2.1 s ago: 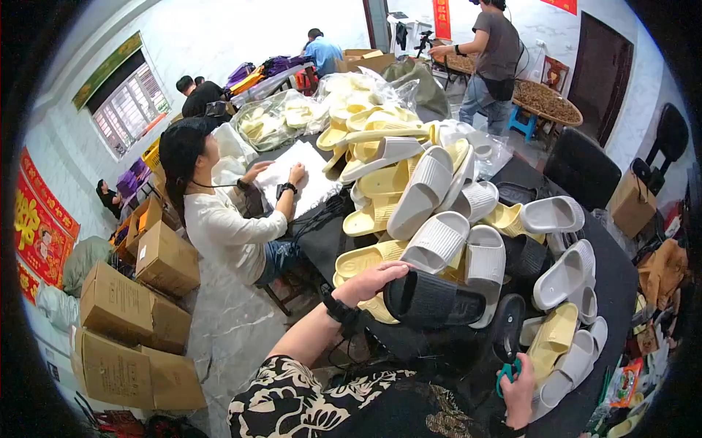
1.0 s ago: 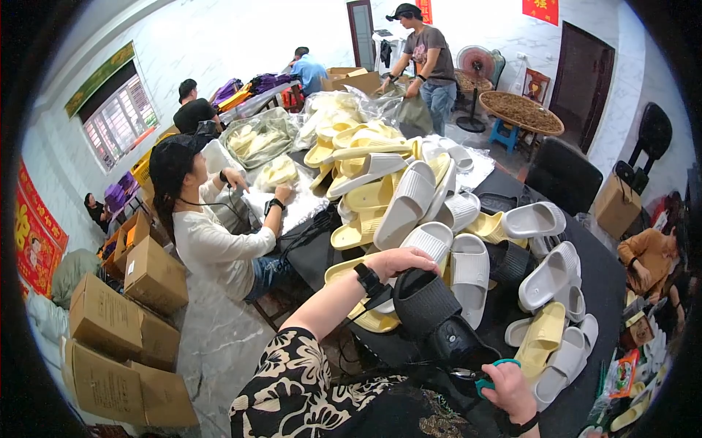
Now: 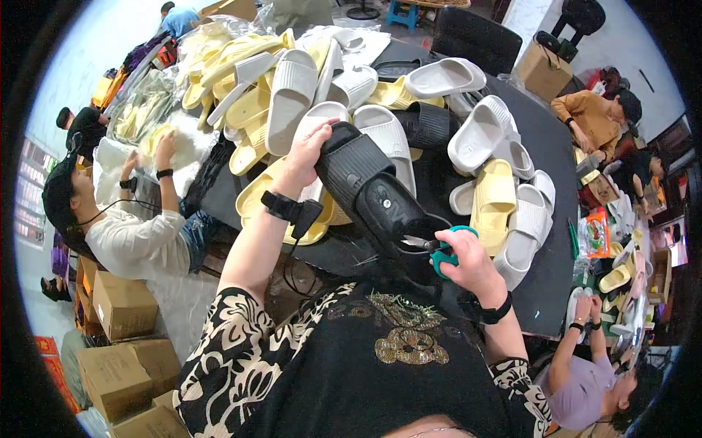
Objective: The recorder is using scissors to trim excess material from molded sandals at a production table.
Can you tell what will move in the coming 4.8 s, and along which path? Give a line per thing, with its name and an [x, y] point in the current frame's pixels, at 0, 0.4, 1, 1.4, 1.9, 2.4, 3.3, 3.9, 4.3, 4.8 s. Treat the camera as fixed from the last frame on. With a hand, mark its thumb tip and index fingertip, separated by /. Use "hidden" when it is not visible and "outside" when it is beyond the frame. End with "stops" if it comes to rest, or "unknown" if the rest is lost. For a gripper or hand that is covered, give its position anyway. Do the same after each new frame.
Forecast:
teal-handled scissors: [441, 247] [441, 248] [556, 216] [556, 229] [400, 229] [377, 214] [437, 172] [440, 221] [495, 225] [508, 247]
black sandal: [364, 182] [391, 200] [537, 205] [551, 198] [561, 224] [561, 224] hidden hidden hidden hidden
black sandal: [397, 224] [412, 240] [558, 175] [555, 185] [569, 210] [569, 210] hidden hidden hidden hidden
light gray sandal: [318, 134] [318, 134] [317, 152] [326, 146] [337, 146] [329, 153] [367, 176] [372, 227] [428, 227] [454, 202]
left hand: [330, 126]/[341, 120] [369, 153]/[378, 144] [327, 153]/[321, 155] [335, 148]/[334, 157] [337, 147]/[340, 158] [331, 153]/[333, 164] [357, 211]/[358, 205] [374, 251]/[377, 244] [324, 247]/[325, 246] [325, 203]/[323, 200]
right hand: [442, 261]/[441, 234] [441, 263]/[440, 235] [552, 211]/[569, 204] [555, 222]/[571, 217] [397, 226]/[389, 213] [372, 205]/[365, 206] [423, 174]/[426, 155] [432, 223]/[435, 198] [488, 226]/[493, 205] [501, 252]/[514, 237]

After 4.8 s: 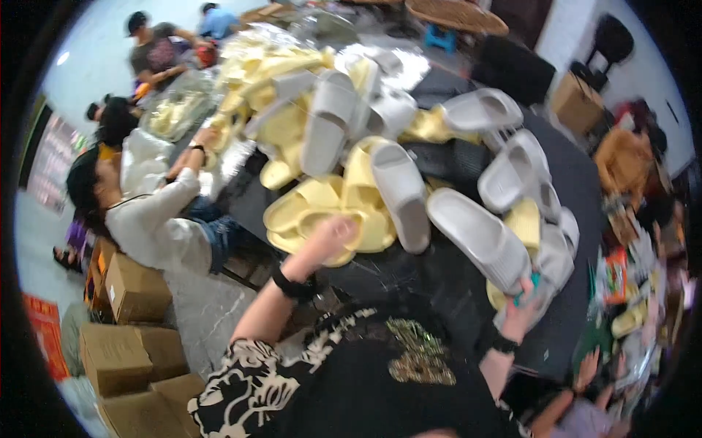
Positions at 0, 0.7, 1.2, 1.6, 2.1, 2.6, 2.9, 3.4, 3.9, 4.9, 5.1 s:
teal-handled scissors: [526, 287] [476, 287] [472, 289] [526, 312] [511, 290] [468, 289] [445, 286] [424, 284] [428, 276] [440, 279] [437, 285]
light gray sandal: [479, 239] [435, 241] [438, 237] [513, 249] [554, 255] stops
light gray sandal: [400, 194] [406, 193] [436, 192] [503, 190] [557, 217] stops
pale yellow sandal: [346, 228] [346, 228] [346, 228] [346, 228] [352, 227] [386, 243] [387, 263] [382, 265] [389, 269] [397, 279] [398, 276]
pale yellow sandal: [363, 177] [363, 177] [363, 177] [363, 177] [363, 177] [363, 177] [406, 221] [409, 230] stops
left hand: [354, 230]/[353, 226] [378, 166]/[371, 170] [382, 163]/[391, 172] [393, 198]/[397, 198] [322, 209]/[321, 208] [383, 240]/[388, 233] [389, 272]/[391, 268] [396, 259]/[393, 253] [408, 253]/[404, 252] [413, 263]/[412, 262] [406, 253]/[407, 256]
right hand: [518, 292]/[533, 277] [470, 283]/[477, 272] [466, 285]/[473, 271] [524, 303]/[529, 296] [518, 279]/[518, 271] [460, 285]/[465, 269] [432, 290]/[441, 267] [416, 286]/[421, 269] [419, 282]/[425, 264] [429, 286]/[431, 270] [429, 289]/[430, 271]

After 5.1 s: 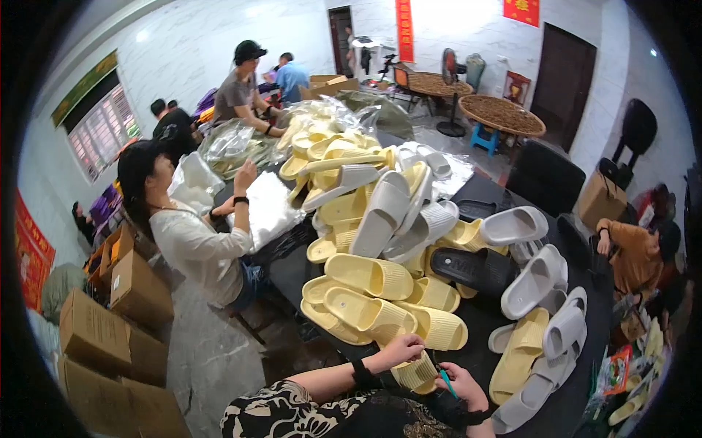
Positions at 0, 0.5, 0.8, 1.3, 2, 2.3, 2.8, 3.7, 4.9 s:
left hand: [423, 346]/[423, 349] [419, 346]/[419, 349] [416, 342]/[415, 347] [418, 346]/[418, 349] [405, 330]/[407, 330] [363, 308]/[367, 308] [187, 179]/[170, 158] [194, 139]/[177, 132] [203, 136]/[196, 130]
right hand: [436, 380]/[440, 365] [428, 372]/[425, 364] [431, 372]/[426, 366] [427, 367]/[424, 366] [431, 368]/[435, 358] [431, 369]/[438, 358] [434, 370]/[437, 358] [429, 374]/[439, 362] [436, 369]/[447, 360]

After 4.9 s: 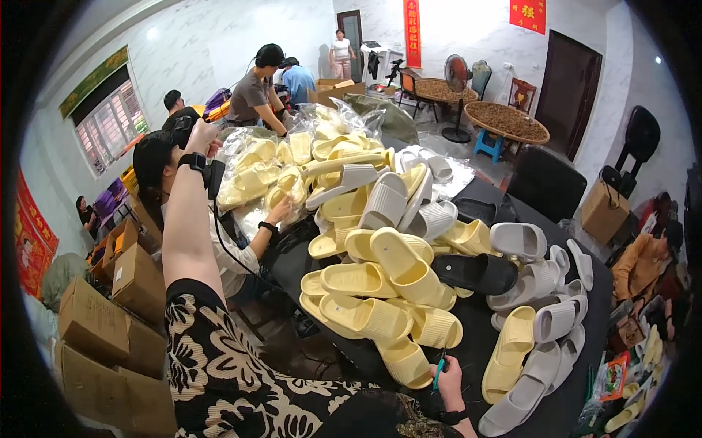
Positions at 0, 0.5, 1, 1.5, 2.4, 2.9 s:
left hand: [214, 131]/[207, 125] [225, 130]/[226, 137] [282, 151]/[288, 129] unknown

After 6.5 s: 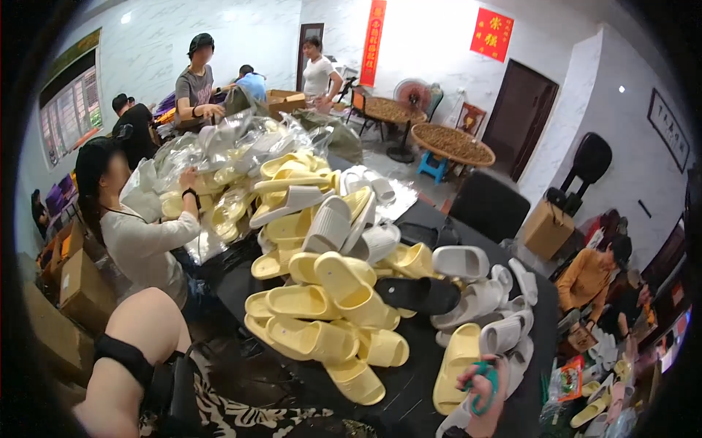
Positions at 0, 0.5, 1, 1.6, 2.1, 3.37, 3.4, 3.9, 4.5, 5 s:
teal-handled scissors: [480, 381] [401, 398] [402, 403] [406, 382] [425, 357] [430, 409] [428, 410] [458, 419] outside [452, 409]
pale yellow sandal: [353, 377] [353, 377] [360, 386] [362, 380] [378, 383] [362, 384] [363, 383] [399, 369] [504, 384] [498, 384]
pale yellow sandal: [377, 345] [377, 345] [377, 345] [377, 345] [405, 343] [399, 392] [400, 392] [433, 391] [490, 409] [484, 407]
right hand: [475, 376]/[485, 361] [391, 394]/[398, 389] [393, 401]/[399, 395] [397, 379]/[409, 373] [422, 353]/[433, 345] [424, 405]/[435, 397] [422, 405]/[433, 396] [452, 412]/[464, 406] [483, 429]/[483, 432] [452, 401]/[462, 395]

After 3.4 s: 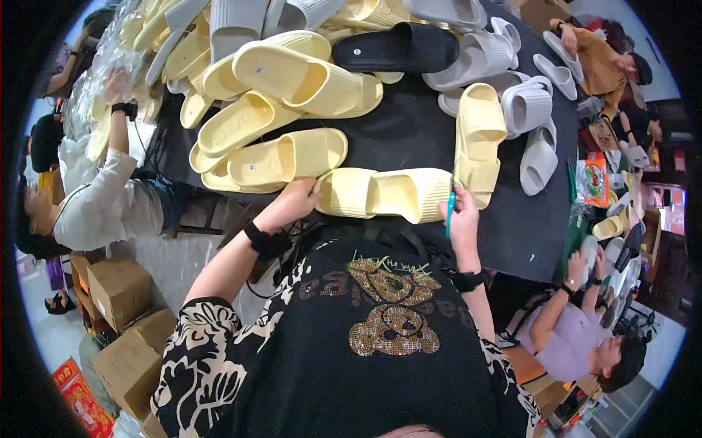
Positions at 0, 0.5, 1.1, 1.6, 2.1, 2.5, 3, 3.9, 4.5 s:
teal-handled scissors: [450, 208] [489, 219] [514, 241] [480, 208] [467, 188] [448, 189] [396, 162] [426, 146] [445, 121]
pale yellow sandal: [359, 193] [397, 159] [531, 169] stops
pale yellow sandal: [408, 195] [452, 186] [521, 203] stops
pale yellow sandal: [299, 79] [299, 79] [299, 79] [295, 79] [327, 61] [335, 54] [326, 75] [309, 104] [331, 113]
pale yellow sandal: [263, 57] [263, 57] [263, 57] [263, 57] [304, 95] [356, 147] [355, 150] [365, 167] [365, 167]
left hand: [319, 191]/[316, 188] [307, 170]/[313, 157] [246, 151]/[243, 142] [315, 109]/[311, 99] [319, 102]/[326, 92] [324, 91]/[334, 90] [326, 97]/[333, 101] [328, 121]/[327, 133] [322, 128]/[333, 127]
right hand: [441, 203]/[451, 188] [480, 210]/[493, 200] [516, 228]/[516, 232] [478, 197]/[489, 187] [456, 184]/[465, 169] [436, 187]/[442, 167] [398, 168]/[378, 152] [421, 131]/[410, 124] [430, 113]/[440, 93]

